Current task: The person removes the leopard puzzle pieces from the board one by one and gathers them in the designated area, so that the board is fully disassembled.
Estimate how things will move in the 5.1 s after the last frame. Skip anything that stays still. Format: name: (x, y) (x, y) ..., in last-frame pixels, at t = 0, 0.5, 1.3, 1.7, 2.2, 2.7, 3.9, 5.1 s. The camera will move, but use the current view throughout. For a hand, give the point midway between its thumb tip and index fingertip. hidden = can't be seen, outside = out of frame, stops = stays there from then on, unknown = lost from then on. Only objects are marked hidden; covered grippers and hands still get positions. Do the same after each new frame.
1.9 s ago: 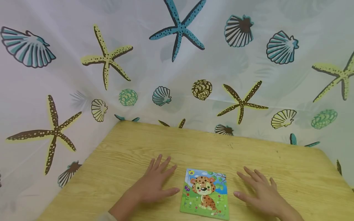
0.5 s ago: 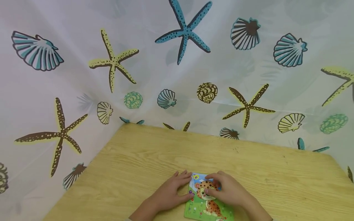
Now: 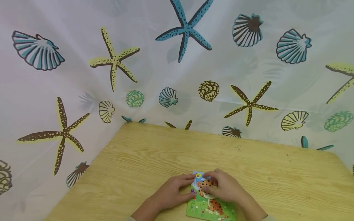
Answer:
sun and leopard ear puzzle piece: (200, 178) (200, 178) (201, 178) (202, 178) (202, 178) (214, 179) (242, 182) (241, 183)
right hand: (190, 174) (189, 175) (189, 173) (190, 173) (194, 170) (203, 169) (229, 173) (227, 171)

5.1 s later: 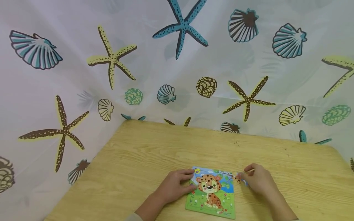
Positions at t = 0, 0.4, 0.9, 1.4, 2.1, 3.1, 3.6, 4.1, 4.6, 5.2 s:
leopard forehead puzzle piece: (211, 178) (211, 178) (211, 178) (211, 178) (209, 177) (210, 177) (211, 176) (213, 176) (220, 175) (225, 173)
right hand: (225, 167) (217, 165) (201, 165) (193, 168) (193, 172) (194, 169) (198, 167) (202, 165) (208, 164) (214, 164)

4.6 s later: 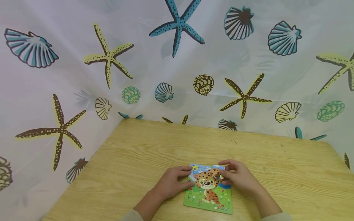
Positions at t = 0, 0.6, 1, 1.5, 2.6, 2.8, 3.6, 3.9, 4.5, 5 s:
leopard forehead puzzle piece: (217, 172) (222, 170) (228, 168) (237, 169) (256, 174) (257, 176) stops
right hand: (205, 162) (211, 161) (216, 159) (224, 160) (239, 165) (240, 166) (241, 166) (241, 162) (232, 160) (219, 161)

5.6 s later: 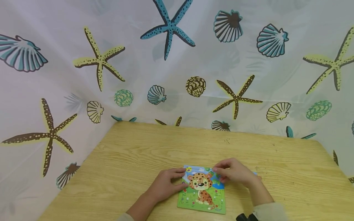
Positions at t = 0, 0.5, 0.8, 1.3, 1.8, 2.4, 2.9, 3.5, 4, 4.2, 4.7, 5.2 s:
sky and leaves puzzle piece: (217, 178) (217, 178) (217, 178) (216, 176) (216, 176) (218, 175) (223, 174) (231, 172) (240, 170) (244, 169) (252, 169) (263, 171)
right hand: (200, 164) (197, 170) (197, 173) (197, 174) (198, 170) (205, 164) (212, 163) (218, 163) (227, 159) (230, 159) (237, 159) (246, 160)

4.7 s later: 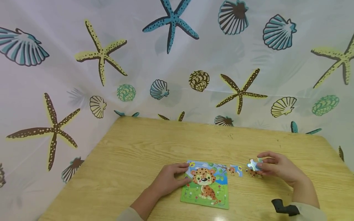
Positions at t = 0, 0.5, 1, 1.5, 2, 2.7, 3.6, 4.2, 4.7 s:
sky and leaves puzzle piece: (256, 165) (266, 166) (275, 170) (276, 172) stops
right hand: (240, 155) (249, 156) (257, 159) (257, 162) stops

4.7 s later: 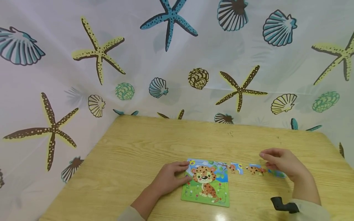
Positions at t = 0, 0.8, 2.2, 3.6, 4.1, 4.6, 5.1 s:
leopard cheek and flowers puzzle piece: (194, 179) (194, 179) (194, 179) (194, 179) (193, 177) (195, 175) (203, 174)
right hand: (242, 149) (226, 149) (198, 160) (186, 168) (187, 167) (189, 164) (195, 164)

